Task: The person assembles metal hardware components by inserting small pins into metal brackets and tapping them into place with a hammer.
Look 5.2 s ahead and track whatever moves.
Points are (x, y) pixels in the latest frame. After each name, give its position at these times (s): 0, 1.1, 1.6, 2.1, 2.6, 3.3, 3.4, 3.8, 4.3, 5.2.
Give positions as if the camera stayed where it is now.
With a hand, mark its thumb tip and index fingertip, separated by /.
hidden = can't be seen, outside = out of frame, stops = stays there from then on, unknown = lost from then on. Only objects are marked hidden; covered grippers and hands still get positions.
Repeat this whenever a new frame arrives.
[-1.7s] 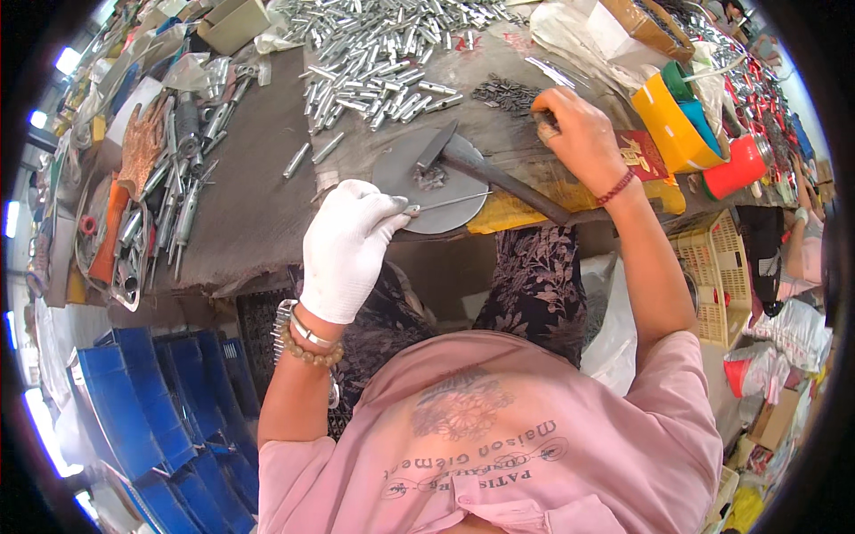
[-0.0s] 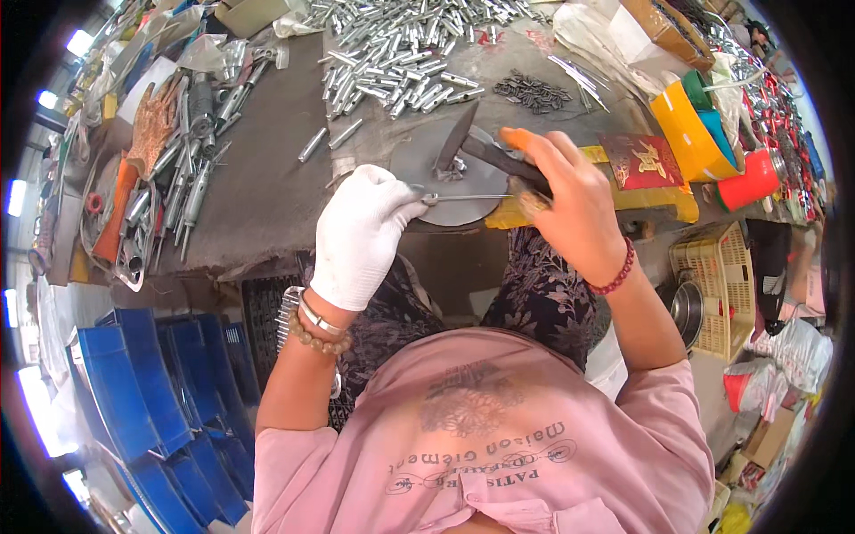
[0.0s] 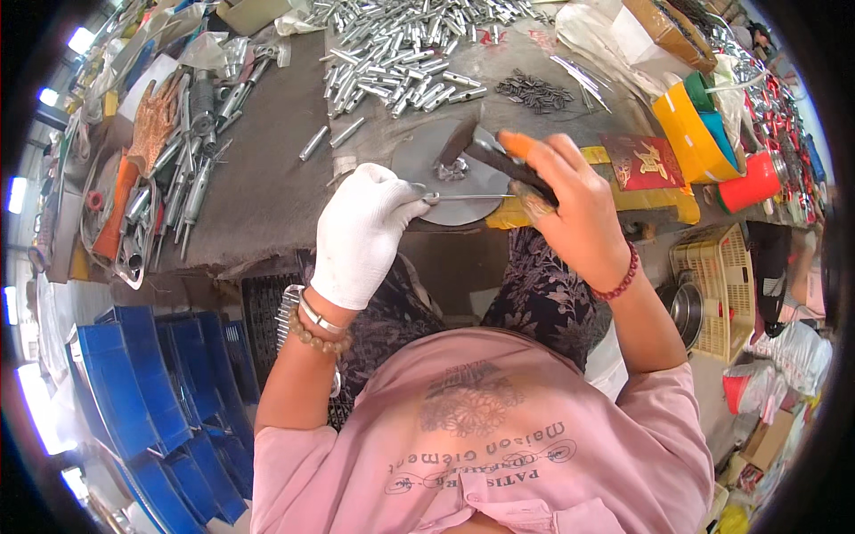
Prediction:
silver cylinder with hinged flat strip: (434, 199) (432, 212) (430, 229) (317, 275) (298, 323) hidden hidden hidden hidden hidden
left hand: (414, 210)/(414, 196) (415, 215)/(419, 181) (415, 235)/(394, 196) (318, 281)/(289, 261) (295, 323)/(281, 321) (277, 325)/(279, 314) (279, 324)/(281, 314) (286, 325)/(288, 314) (253, 326)/(249, 318) (316, 140)/(307, 107)
right hand: (531, 189)/(512, 138) (481, 254)/(483, 234) (463, 291)/(454, 268) (494, 214)/(472, 187) (500, 214)/(475, 187) (490, 215)/(469, 193) (491, 215)/(470, 193) (483, 237)/(461, 212) (472, 243)/(443, 216) (580, 82)/(584, 60)

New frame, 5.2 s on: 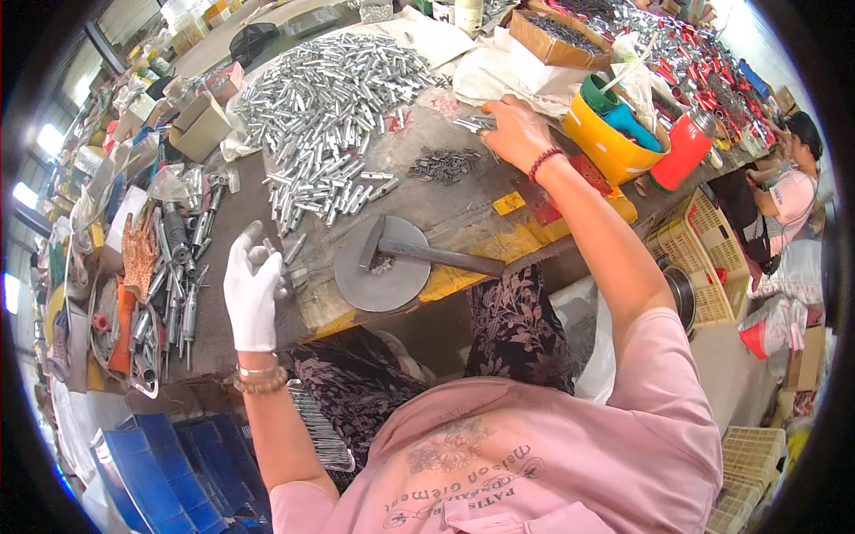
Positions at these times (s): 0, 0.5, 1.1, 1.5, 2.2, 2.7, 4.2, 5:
silver slotted cylinder: (272, 251) (318, 281) (348, 289) (352, 293) (349, 296) (358, 293) (364, 286) (362, 296)
thin flat metal strip: hidden hidden hidden hidden hidden (520, 160) (381, 280) (401, 280)
left hand: (273, 258)/(261, 230) (323, 289)/(311, 261) (342, 287)/(338, 278) (340, 292)/(339, 281) (349, 303)/(346, 290) (353, 303)/(350, 289) (355, 298)/(349, 285) (358, 305)/(355, 293)
right hand: (487, 134)/(487, 110) (510, 144)/(505, 137) (506, 155)/(495, 154) (511, 156)/(504, 157) (502, 151)/(492, 148) (533, 167)/(523, 160) (407, 281)/(395, 278) (461, 229)/(447, 215)

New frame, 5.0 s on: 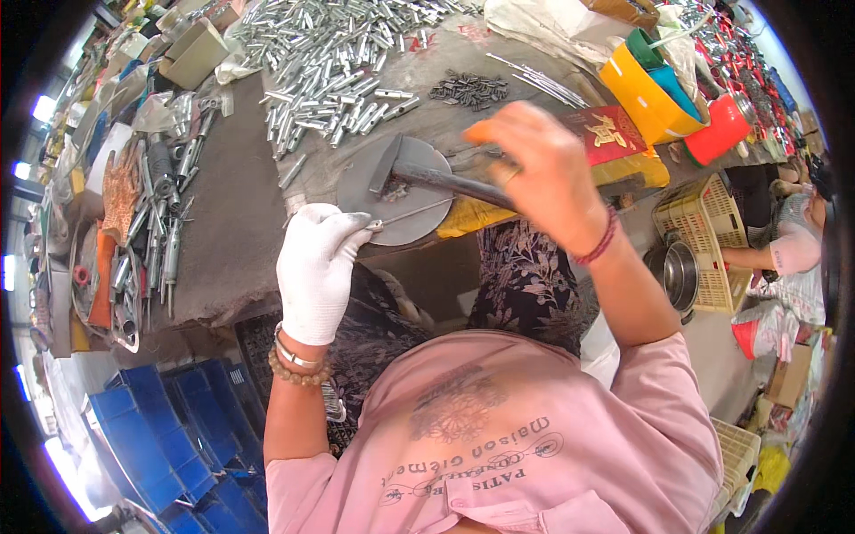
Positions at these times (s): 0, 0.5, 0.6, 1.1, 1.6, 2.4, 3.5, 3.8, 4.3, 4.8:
dark metal hammer: (438, 179) (438, 179) (438, 179) (438, 179) (438, 179) (438, 179) (431, 170) (425, 165) stops
silver slotted cylinder: (371, 226) (371, 225) (372, 225) (371, 225) (378, 222) (369, 221) (376, 225) (371, 227) (374, 241) (278, 324)
thin flat metal strip: (417, 211) (417, 210) (417, 210) (416, 211) (391, 221) (393, 221) (408, 213) (409, 243) (407, 274) (318, 343)
left hand: (365, 237)/(362, 222) (359, 237)/(359, 220) (360, 236)/(361, 219) (359, 237)/(360, 220) (367, 236)/(364, 221) (371, 235)/(366, 220) (369, 234)/(367, 221) (365, 235)/(359, 199) (372, 261)/(348, 225) (289, 328)/(269, 319)
right hand: (493, 158)/(481, 139) (529, 147)/(519, 136) (531, 147)/(513, 136) (479, 163)/(472, 146) (396, 209)/(354, 169) (398, 221)/(358, 194) (460, 212)/(430, 194) (443, 267)/(439, 242) (429, 308)/(423, 282) (447, 222)/(419, 199)

